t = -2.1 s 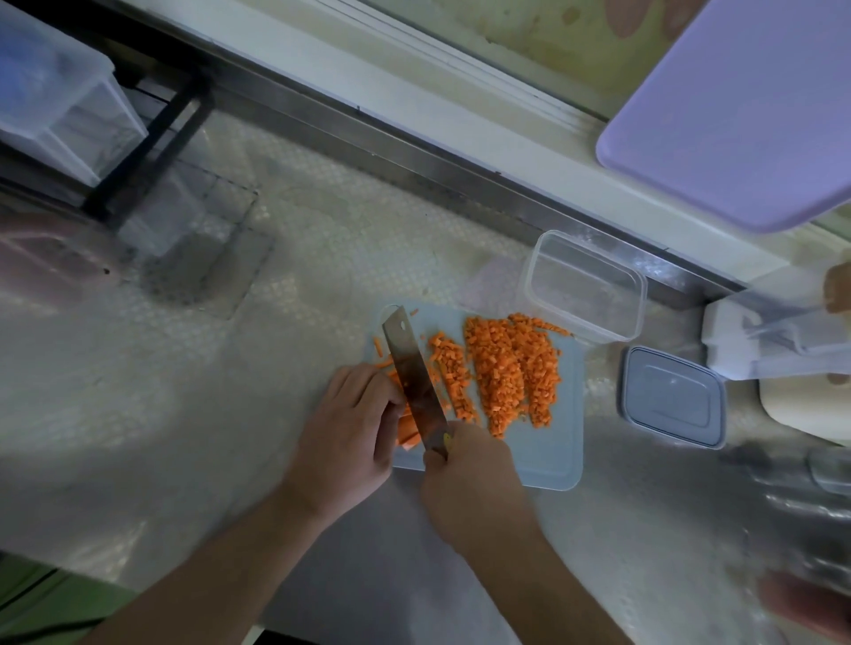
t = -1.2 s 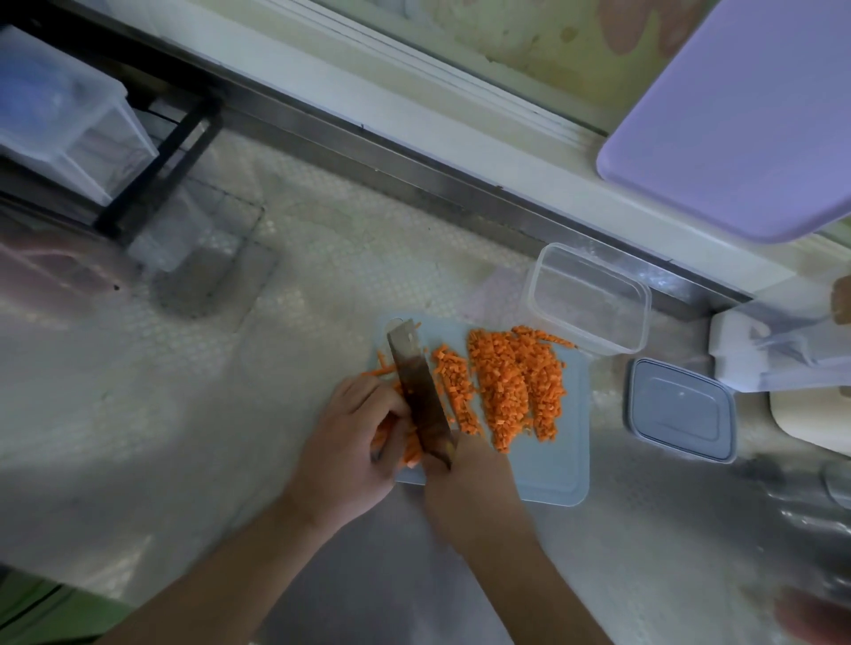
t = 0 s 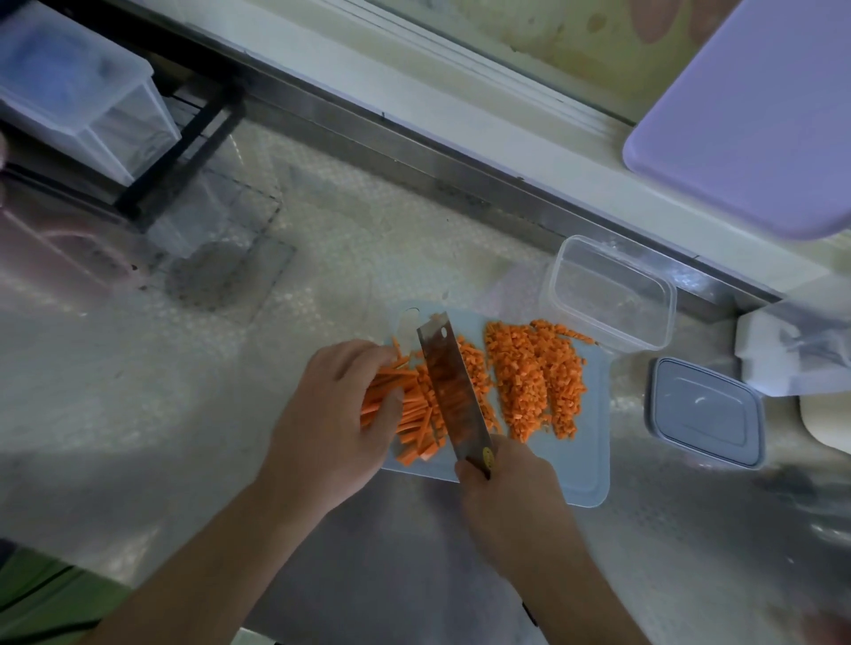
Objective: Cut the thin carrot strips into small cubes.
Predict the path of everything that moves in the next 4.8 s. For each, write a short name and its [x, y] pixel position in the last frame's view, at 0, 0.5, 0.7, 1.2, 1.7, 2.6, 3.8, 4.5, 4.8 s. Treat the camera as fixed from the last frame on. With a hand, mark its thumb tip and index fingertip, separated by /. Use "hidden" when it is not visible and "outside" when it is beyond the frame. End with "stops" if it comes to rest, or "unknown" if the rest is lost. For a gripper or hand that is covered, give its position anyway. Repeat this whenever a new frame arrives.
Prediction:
steel kitchen cleaver: [453, 390] [429, 388] [426, 388] [444, 376] [420, 388] [422, 389] [466, 385] [495, 378] [477, 379]
bunch of thin carrot strips: [404, 411] [409, 415] [409, 415] [411, 414] [407, 423] [402, 416] [444, 404] [446, 398] [449, 406]
left hand: [390, 390]/[394, 360] [396, 399]/[395, 400] [395, 398]/[393, 402] [397, 399]/[396, 400] [395, 398]/[389, 404] [428, 461]/[410, 388] [443, 401]/[442, 394] [450, 384]/[448, 367] [438, 384]/[441, 381]
right hand: [467, 459]/[460, 465] [455, 468]/[442, 470] [453, 465]/[441, 464] [457, 442]/[449, 459] [444, 466]/[433, 472] [434, 457]/[429, 466] [479, 459]/[483, 461] [505, 444]/[513, 444] [499, 444]/[496, 443]

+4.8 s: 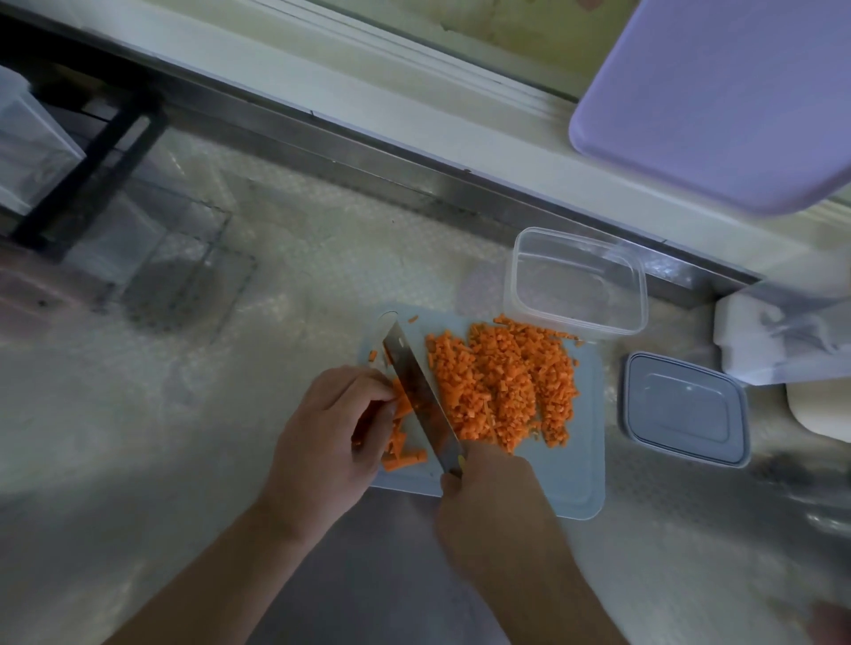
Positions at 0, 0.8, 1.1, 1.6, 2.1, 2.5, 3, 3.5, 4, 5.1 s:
steel kitchen cleaver: [423, 398] [415, 394] [405, 387] [431, 385] [412, 402] [403, 390] [412, 407] [390, 386] [406, 405] [400, 406]
bunch of thin carrot strips: [396, 428] [396, 430] [397, 431] [390, 427] [393, 433] [391, 432] [393, 437] [388, 441] [380, 438] [377, 440]
left hand: [384, 405]/[386, 402] [384, 400]/[379, 405] [385, 403]/[379, 406] [377, 405]/[383, 393] [371, 410]/[374, 414] [367, 408]/[375, 413] [369, 413]/[372, 416] [367, 409]/[371, 416] [357, 424]/[364, 411] [354, 414]/[363, 414]
right hand: [449, 469]/[445, 468] [446, 459]/[439, 452] [440, 463]/[440, 464] [454, 452]/[452, 458] [443, 469]/[438, 468] [432, 453]/[435, 462] [444, 466]/[451, 465] [422, 456]/[425, 465] [436, 470]/[434, 462] [430, 470]/[442, 486]

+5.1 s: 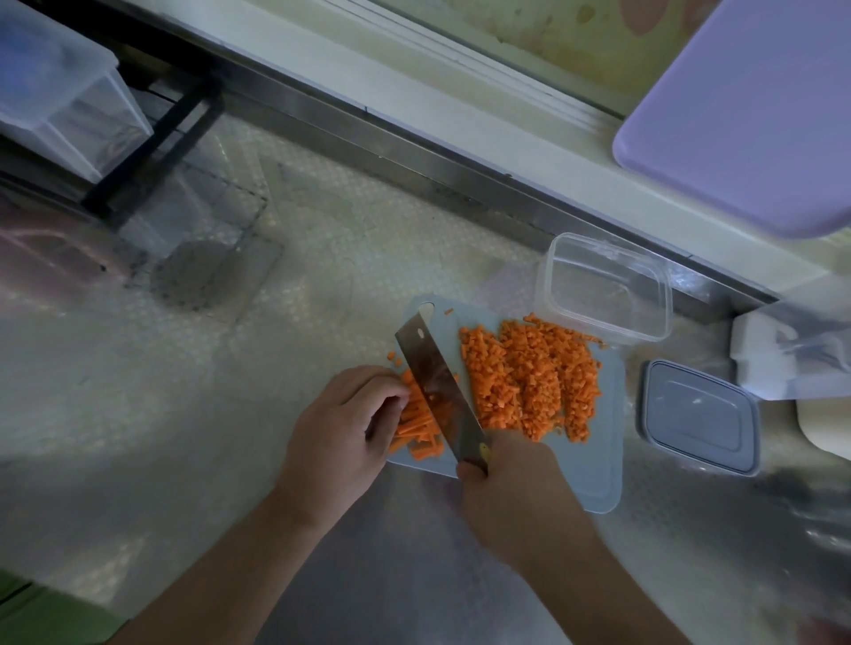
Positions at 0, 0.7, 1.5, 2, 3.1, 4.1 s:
steel kitchen cleaver: [440, 390] [421, 384] [424, 400] [419, 402] [467, 399] [445, 382]
left hand: [393, 395]/[401, 396] [397, 398]/[401, 402] [399, 413]/[395, 398] [399, 419]/[399, 416] [430, 420]/[428, 408] [422, 414]/[421, 410]
right hand: [465, 452]/[480, 465] [451, 464]/[447, 462] [454, 467]/[444, 465] [445, 472]/[442, 466] [489, 466]/[493, 467] [461, 456]/[462, 451]

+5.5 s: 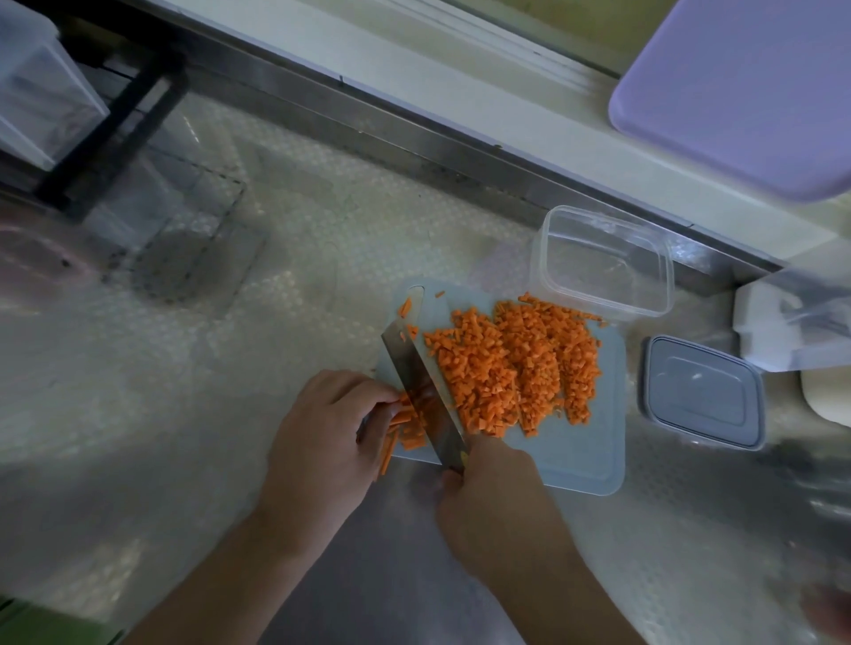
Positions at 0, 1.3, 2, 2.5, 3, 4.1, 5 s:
steel kitchen cleaver: [424, 394] [426, 358] [412, 355] [414, 372] [411, 369] [468, 342] [408, 382]
bunch of thin carrot strips: [403, 424] [403, 419] [406, 413] [400, 413] [398, 411] hidden [392, 399]
left hand: [389, 406]/[394, 405] [392, 405]/[394, 402] [390, 398]/[394, 397] [389, 403]/[395, 397] [381, 401]/[394, 398] [426, 425]/[427, 423] [391, 411]/[396, 413]
right hand: [452, 463]/[455, 468] [443, 433]/[447, 430] [435, 435]/[438, 441] [441, 453]/[428, 455] [430, 450]/[430, 452] [474, 418]/[483, 432] [430, 463]/[430, 455]

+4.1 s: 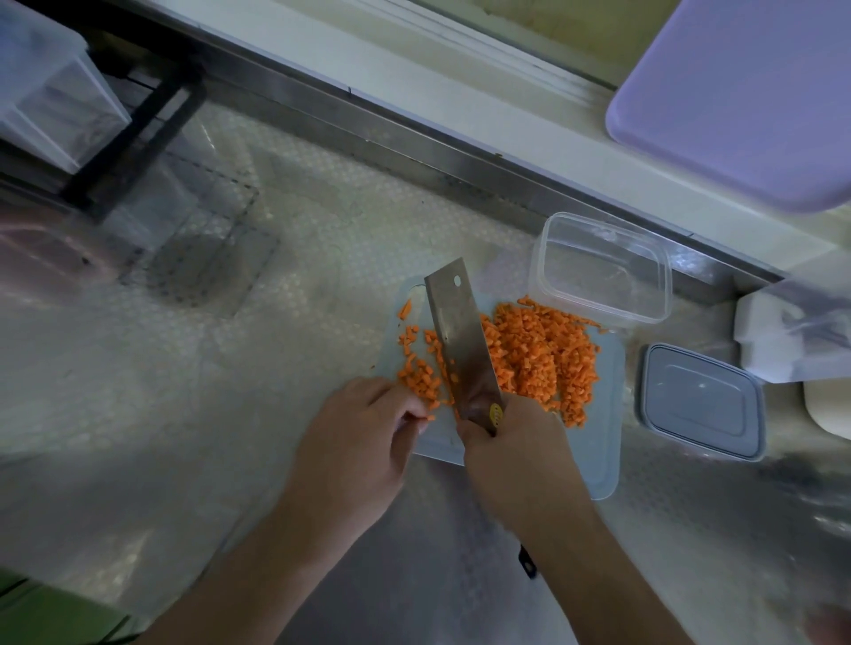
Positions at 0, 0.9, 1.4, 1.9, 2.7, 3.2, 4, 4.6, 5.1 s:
steel kitchen cleaver: [463, 343] [405, 382] [437, 390] [418, 401] [416, 402] [430, 398] [420, 402] [442, 390] [426, 395]
bunch of thin carrot strips: hidden [389, 397] [404, 387] [397, 399] [392, 400] [399, 394] [389, 398] [360, 406] [391, 403]
left hand: [421, 424]/[421, 422] [387, 409]/[392, 411] [396, 403]/[396, 399] [386, 409]/[393, 406] [386, 409]/[388, 402] [391, 409]/[391, 402] [387, 414]/[379, 399] [356, 419]/[355, 415] [377, 415]/[387, 407]
right hand: [468, 418]/[475, 432] [424, 461]/[425, 453] [449, 459]/[455, 458] [439, 476]/[433, 471] [431, 469]/[428, 465] [444, 469]/[453, 477] [438, 471]/[436, 469] [457, 464]/[457, 466] [452, 469]/[456, 476]

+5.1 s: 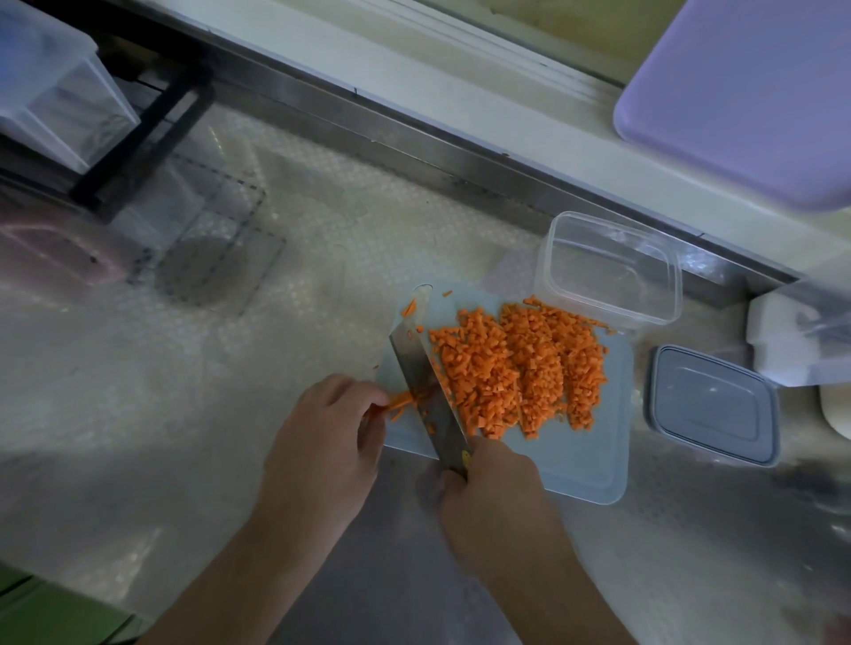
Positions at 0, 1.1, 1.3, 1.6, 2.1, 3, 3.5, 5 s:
steel kitchen cleaver: [429, 395] [421, 392] [433, 378] [426, 384] [420, 376] [417, 381] [424, 374] [447, 374]
bunch of thin carrot strips: [395, 403] [405, 404] stops
left hand: [380, 415]/[390, 407] [394, 410]/[399, 403] [401, 405]/[407, 399] [401, 408]/[403, 400] [399, 407]/[401, 397] [395, 409]/[395, 399] [395, 405]/[397, 395] [399, 399]/[397, 404]
right hand: [456, 470]/[460, 478] [446, 472]/[439, 460] [454, 462]/[459, 459] [452, 462]/[462, 465] [447, 450]/[455, 447] [443, 458]/[451, 456] [444, 452]/[453, 455] [458, 454]/[463, 450]

